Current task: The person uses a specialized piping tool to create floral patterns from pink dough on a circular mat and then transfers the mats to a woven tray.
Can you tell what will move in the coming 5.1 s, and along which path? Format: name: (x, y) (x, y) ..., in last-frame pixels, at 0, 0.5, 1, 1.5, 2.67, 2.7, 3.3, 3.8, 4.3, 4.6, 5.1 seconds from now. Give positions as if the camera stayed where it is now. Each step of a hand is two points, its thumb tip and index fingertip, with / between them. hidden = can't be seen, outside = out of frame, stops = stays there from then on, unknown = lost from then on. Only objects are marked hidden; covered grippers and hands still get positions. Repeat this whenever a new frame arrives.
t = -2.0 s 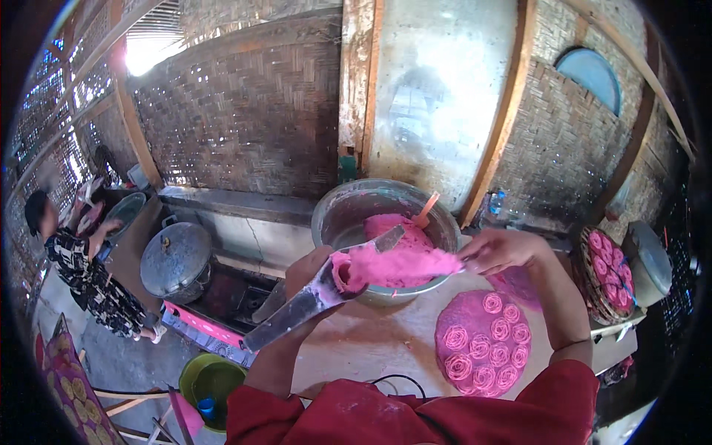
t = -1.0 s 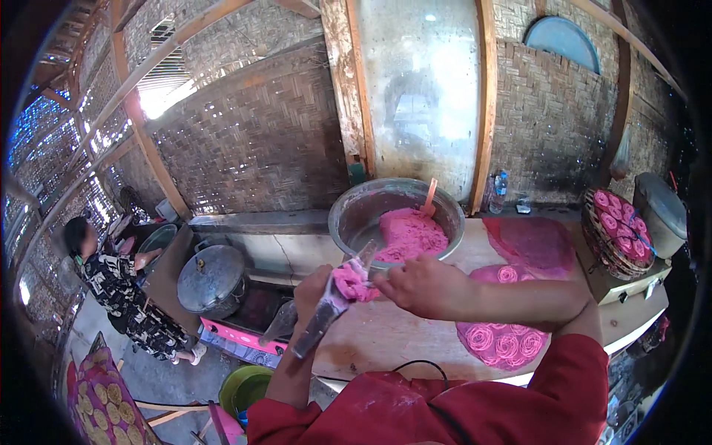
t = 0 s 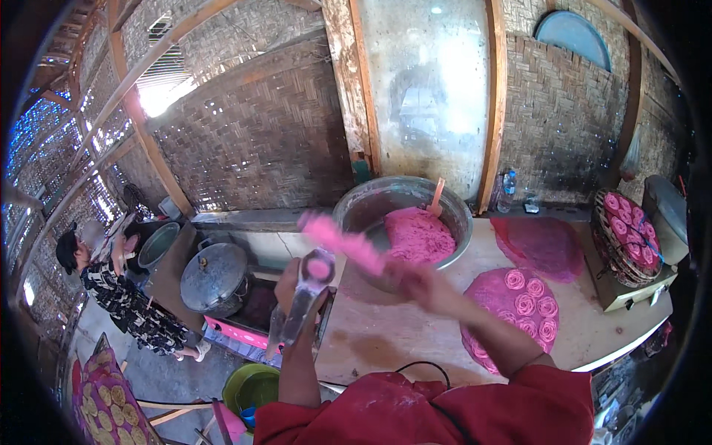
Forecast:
wooden dough press base with brass barrel: (314, 278) (224, 284) (415, 332) (462, 357) (446, 369) (446, 369) (446, 364) (474, 379) (554, 329) (565, 287) (542, 290)
wooden dough press plunger: (275, 329) (343, 331) (512, 272) (488, 318) (415, 348) (416, 348) (417, 342) (466, 359) (575, 307) (597, 269) (567, 275)
round pink mesh mat with dough roses: (512, 315) (512, 315) (512, 315) (512, 315) (499, 328) (499, 327) (502, 326) (526, 333) (538, 330) stops
flat wooden dough spatula: (354, 247) (440, 240) stops
left hand: (315, 272)/(308, 272) (247, 303)/(248, 300) (424, 332)/(432, 318) (484, 381)/(488, 350) (459, 367)/(454, 373) (459, 366)/(454, 373) (462, 358)/(454, 363) (492, 370)/(476, 366) (558, 344)/(553, 312) (558, 224)/(523, 217) (518, 235)/(502, 239)
right hand: (405, 279)/(387, 258) (387, 298)/(370, 319) (521, 312)/(502, 308) (499, 351)/(500, 321) (550, 346)/(544, 349) (548, 346)/(543, 350) (554, 336)/(553, 344) (578, 339)/(578, 344) (602, 352)/(572, 346) (590, 304)/(573, 304) (566, 295)/(559, 305)

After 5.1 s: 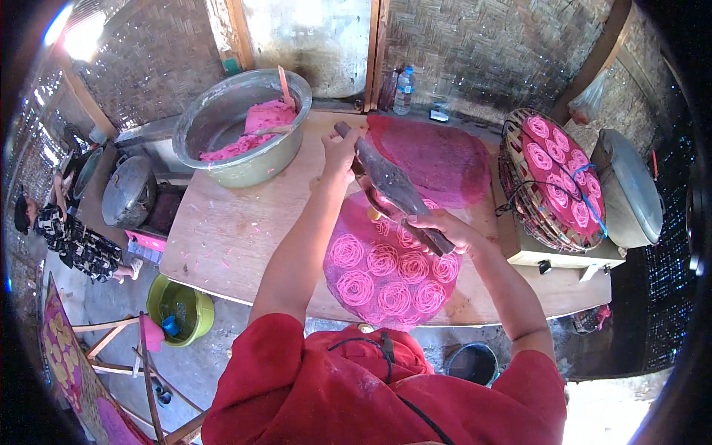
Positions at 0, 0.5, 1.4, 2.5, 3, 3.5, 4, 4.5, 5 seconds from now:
wooden dough press base with brass barrel: (384, 204) (380, 202) (359, 202) (352, 203) (242, 227) (224, 265) (225, 262) (220, 266) (374, 168)
wooden dough press plunger: (393, 187) (390, 183) (362, 182) (354, 185) (249, 216) (228, 255) (230, 253) (226, 257) (384, 151)
left hand: (357, 127)/(341, 132) (359, 123)/(340, 127) (313, 135)/(299, 143) (302, 148)/(290, 154) (208, 161)/(169, 166) (200, 211)/(172, 213) (197, 210)/(173, 212) (193, 217)/(162, 214) (336, 86)/(330, 87)
right hand: (412, 219)/(408, 230) (417, 220)/(413, 228) (388, 192)/(390, 214) (380, 198)/(383, 197) (360, 206)/(346, 201) (346, 213)/(336, 213) (357, 209)/(347, 207) (415, 184)/(413, 174) (423, 176)/(409, 194)

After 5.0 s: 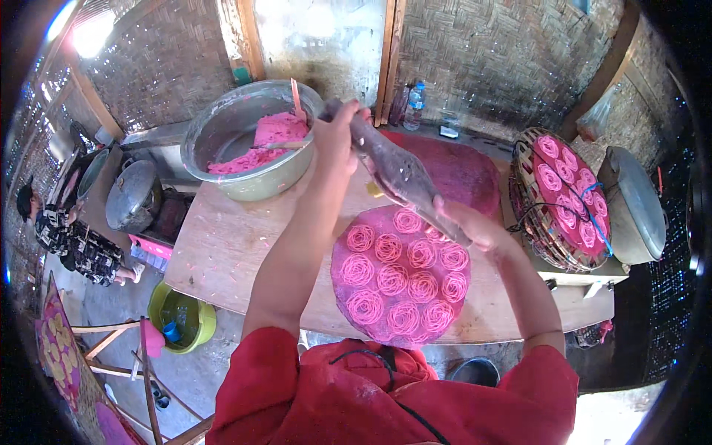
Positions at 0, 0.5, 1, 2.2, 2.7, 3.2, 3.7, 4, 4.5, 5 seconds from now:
wooden dough press base with brass barrel: (389, 191) (386, 196) (381, 193) (432, 201) (496, 268) (492, 267) (490, 265) (489, 262) (487, 273) (487, 273)
wooden dough press plunger: (400, 175) (390, 181) (384, 177) (437, 184) (483, 265) (481, 267) (480, 266) (480, 263) (478, 274) (478, 274)
left hand: (354, 106)/(347, 107) (347, 136)/(345, 138) (345, 132)/(339, 133) (368, 142)/(356, 127) (320, 277)/(318, 267) (323, 278)/(314, 252) (246, 269)/(229, 247) (252, 292)/(239, 268) (252, 301)/(248, 272) (208, 276)/(199, 253)
right hand: (438, 202)/(423, 217) (415, 194)/(417, 217) (416, 188)/(418, 211) (465, 246)/(467, 221) (487, 303)/(508, 291) (484, 304)/(507, 292) (487, 301)/(507, 290) (489, 299)/(508, 288) (399, 279)/(411, 269) (301, 302)/(300, 292)

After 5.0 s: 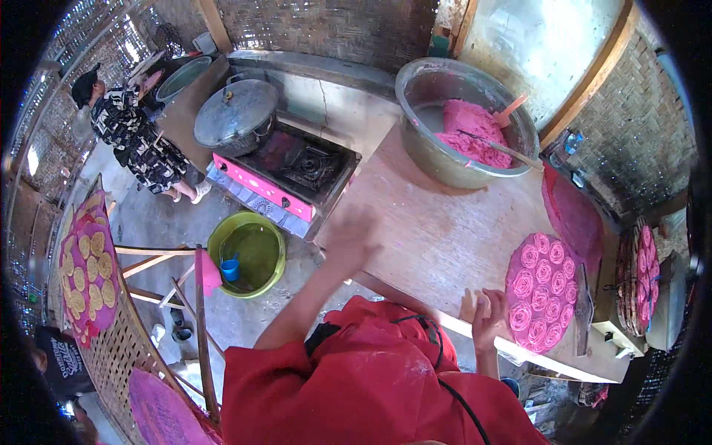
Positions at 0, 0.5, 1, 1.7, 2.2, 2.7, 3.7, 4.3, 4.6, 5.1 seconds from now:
left hand: (379, 248)/(377, 218) (284, 197)/(282, 184) (327, 326)/(322, 328) (320, 318)/(315, 318) (362, 286)/(372, 267) (446, 301)/(475, 273) (471, 324)/(495, 296) (484, 324)/(485, 297) (478, 283)/(473, 256) (466, 270)/(464, 245)
right hand: (485, 301)/(488, 293) (459, 307)/(461, 300) (465, 340)/(463, 340) (456, 335)/(455, 333) (446, 325)/(443, 303) (434, 383)/(449, 344) (501, 349)/(499, 349) (505, 365)/(509, 359) (545, 371)/(528, 364) (557, 376)/(545, 359)

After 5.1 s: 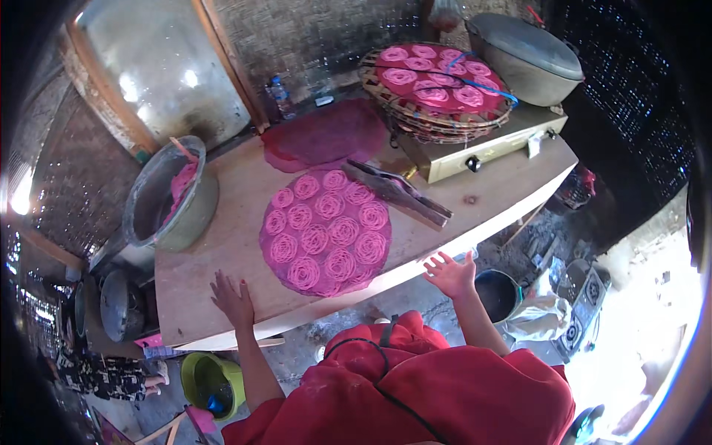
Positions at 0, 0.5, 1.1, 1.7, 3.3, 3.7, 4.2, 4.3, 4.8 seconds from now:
left hand: (242, 283)/(220, 271) (236, 285)/(219, 274) (235, 285)/(222, 274) (231, 288)/(218, 275) stops
right hand: (470, 251)/(437, 252) (460, 251)/(447, 251) (464, 258)/(449, 256) (461, 260)/(448, 255) (442, 278)/(439, 289) (413, 317)/(405, 319) (444, 260)/(440, 259) (442, 262)/(438, 261) (411, 313)/(407, 321)

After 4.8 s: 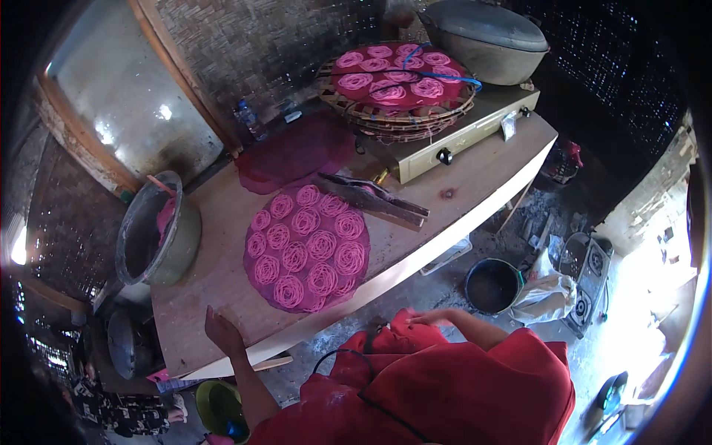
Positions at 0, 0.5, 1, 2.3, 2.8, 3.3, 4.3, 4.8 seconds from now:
wooden dough press base with brass barrel: (375, 194) (375, 194) (370, 191) (427, 201) stops
wooden dough press plunger: (369, 200) (369, 200) (361, 198) (417, 209) stops
left hand: (218, 318)/(208, 310) (222, 320)/(213, 310) (221, 318)/(213, 309) (217, 321)/(211, 314) (271, 312)/(267, 310) (275, 311)/(271, 313) (268, 303)/(274, 302) (268, 303)/(272, 302)
right hand: (405, 316)/(403, 324) (415, 325)/(418, 329) (391, 215)/(398, 193) (386, 223)/(384, 220) (379, 220)/(374, 214) (360, 198)/(360, 195) (332, 183)/(335, 189) (330, 190)/(329, 188)

